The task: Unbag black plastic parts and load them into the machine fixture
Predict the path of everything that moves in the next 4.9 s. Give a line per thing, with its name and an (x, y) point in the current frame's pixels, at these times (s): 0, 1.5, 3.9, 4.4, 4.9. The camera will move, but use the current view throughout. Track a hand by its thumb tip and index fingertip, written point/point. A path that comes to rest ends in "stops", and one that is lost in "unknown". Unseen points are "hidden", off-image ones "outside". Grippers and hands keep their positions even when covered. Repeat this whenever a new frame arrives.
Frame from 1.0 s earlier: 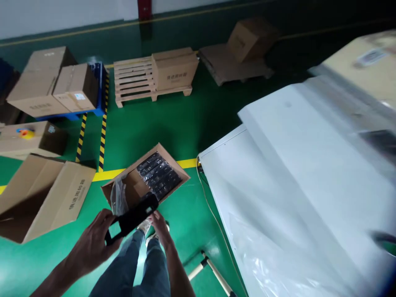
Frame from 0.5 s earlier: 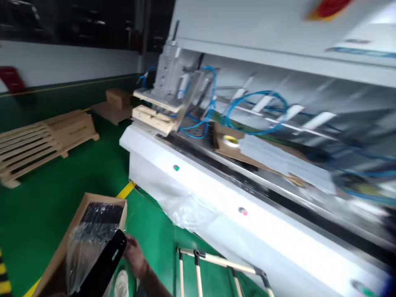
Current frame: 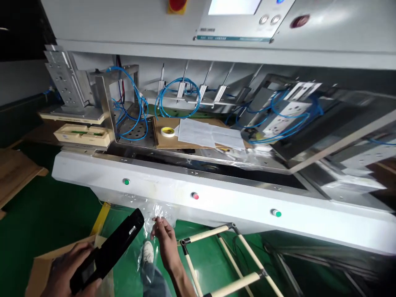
long black plastic part: (108, 252) (160, 235) (85, 125) stops
left hand: (95, 269)/(96, 249) (140, 237)/(153, 230) unknown
right hand: (158, 216)/(151, 220) (152, 238)/(157, 234) (90, 128)/(97, 123) unknown

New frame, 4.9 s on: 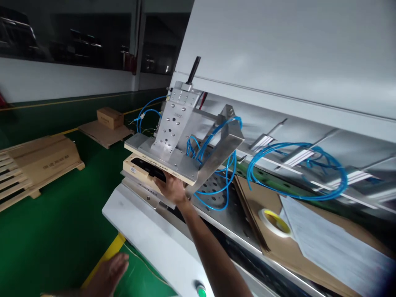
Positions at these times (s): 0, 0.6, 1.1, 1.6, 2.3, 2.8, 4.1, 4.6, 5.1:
left hand: (130, 249)/(130, 246) (142, 170)/(139, 162) outside outside outside outside outside outside outside
right hand: (157, 178)/(162, 169) (165, 195)/(170, 182) outside outside unknown

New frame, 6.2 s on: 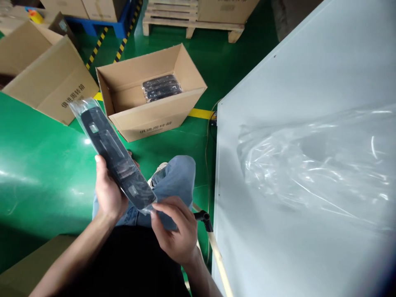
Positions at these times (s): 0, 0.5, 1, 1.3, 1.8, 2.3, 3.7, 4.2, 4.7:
black plastic part in clear bag: (116, 157) (119, 159) (134, 161) (147, 164) (160, 171) (161, 171) (161, 189) (156, 185) (161, 182)
left hand: (95, 150)/(128, 152) (93, 154)/(128, 151) (116, 171)/(138, 163) (135, 189)/(148, 173) (149, 201)/(157, 177) (151, 198)/(158, 179) (145, 198)/(148, 184) (147, 193)/(153, 183) (148, 191)/(148, 178)
right hand: (155, 208)/(150, 206) (159, 205)/(155, 205) (157, 200)/(158, 193) (157, 190)/(156, 187) (168, 179)/(172, 169) (171, 179)/(171, 174) (191, 167)/(188, 164) (192, 160)/(193, 160) (187, 158)/(183, 160)

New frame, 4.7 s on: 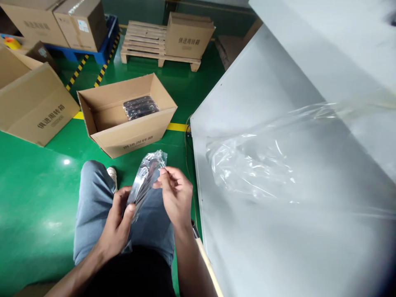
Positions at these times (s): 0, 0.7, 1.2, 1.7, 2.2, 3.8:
black plastic part in clear bag: (141, 191) (133, 182) (128, 189) (119, 173) (122, 182) (113, 173)
left hand: (130, 202)/(131, 189) (123, 189)/(127, 182) (115, 179)/(124, 180) (112, 177)/(116, 176) (112, 175)/(119, 180) (96, 166)/(114, 168)
right hand: (160, 166)/(159, 169) (136, 185)/(142, 185) (143, 187)/(145, 195) (128, 207)/(133, 215) (135, 210)/(144, 214) (144, 200)/(149, 205)

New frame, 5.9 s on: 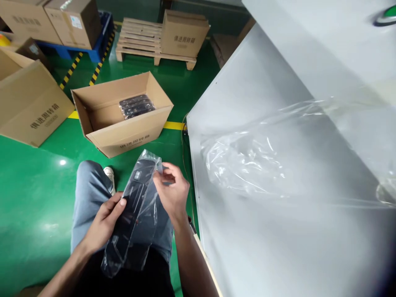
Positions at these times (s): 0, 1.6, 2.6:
black plastic part in clear bag: (131, 214) (127, 206) (130, 205)
left hand: (126, 197)/(129, 196) (123, 185)/(127, 191) (125, 193)/(128, 197)
right hand: (155, 170)/(160, 162) (148, 188)/(146, 194) (150, 181)/(150, 177)

